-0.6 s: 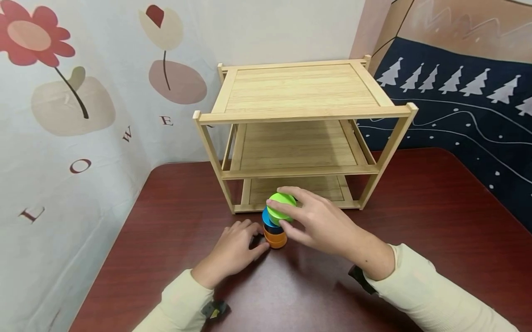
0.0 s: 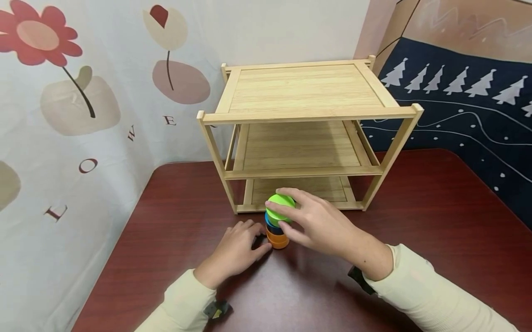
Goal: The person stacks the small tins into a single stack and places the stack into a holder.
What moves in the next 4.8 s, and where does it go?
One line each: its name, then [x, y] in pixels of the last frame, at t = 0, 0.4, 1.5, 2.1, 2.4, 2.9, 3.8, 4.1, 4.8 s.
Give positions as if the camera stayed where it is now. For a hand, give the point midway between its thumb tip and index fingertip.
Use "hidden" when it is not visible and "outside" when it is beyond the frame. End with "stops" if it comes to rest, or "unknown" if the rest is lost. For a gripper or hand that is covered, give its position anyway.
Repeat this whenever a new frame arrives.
right hand: [267, 216] [265, 216] [266, 213] [285, 208] [291, 207] [295, 204] [289, 217] [285, 226] [274, 236]

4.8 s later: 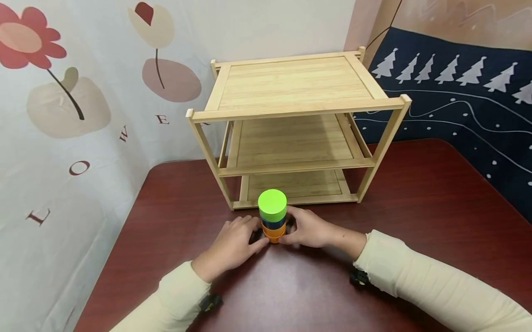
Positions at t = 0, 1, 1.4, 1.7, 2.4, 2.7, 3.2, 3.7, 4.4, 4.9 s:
green tin: [272, 205] [275, 205] [279, 205] [279, 208] [279, 206] [280, 205] [279, 203] [286, 195] [291, 179] [292, 167]
blue tin: [274, 224] [276, 224] [279, 224] [280, 227] [283, 226] [285, 224] [285, 223] [290, 216] [293, 203] [295, 192]
orange tin: [274, 232] [276, 232] [280, 233] [281, 234] [285, 235] [286, 233] [287, 232] [293, 226] [296, 216] [298, 206]
orange tin: [275, 240] [276, 240] [278, 239] [281, 241] [284, 242] [286, 241] [288, 241] [293, 235] [297, 226] [298, 217]
left hand: [257, 236] [258, 235] [254, 224] [258, 216] [268, 217] [268, 215] [268, 212] [275, 206] [280, 191] [281, 177]
right hand: [269, 231] [266, 232] [270, 231] [271, 235] [274, 236] [275, 236] [277, 235] [281, 231] [286, 220] [287, 210]

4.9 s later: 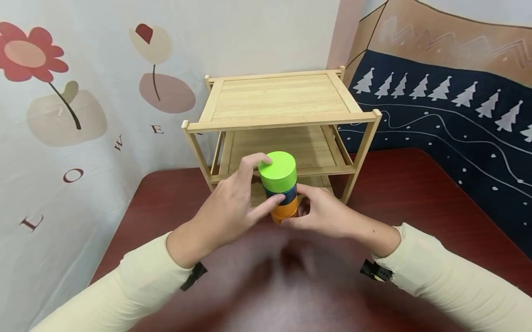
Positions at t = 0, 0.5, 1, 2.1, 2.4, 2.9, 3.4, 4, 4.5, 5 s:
green tin: [278, 172] [282, 155] [278, 144] [274, 113] [274, 106] [269, 90] [270, 65] [268, 41] [273, 33] [275, 27]
blue tin: [282, 195] [286, 181] [284, 172] [280, 145] [279, 140] [276, 126] [276, 104] [273, 80] [276, 68] [277, 61]
orange tin: [284, 208] [288, 196] [287, 188] [282, 166] [281, 162] [278, 151] [279, 133] [277, 112] [281, 99] [280, 90]
orange tin: [284, 219] [288, 208] [287, 200] [283, 183] [282, 180] [279, 171] [279, 155] [277, 137] [280, 122] [280, 112]
left hand: [268, 181] [271, 164] [269, 153] [262, 122] [262, 113] [258, 97] [260, 73] [260, 57] [266, 46] [268, 38]
right hand: [275, 212] [277, 201] [275, 193] [271, 176] [270, 171] [268, 163] [269, 145] [267, 126] [269, 113] [267, 103]

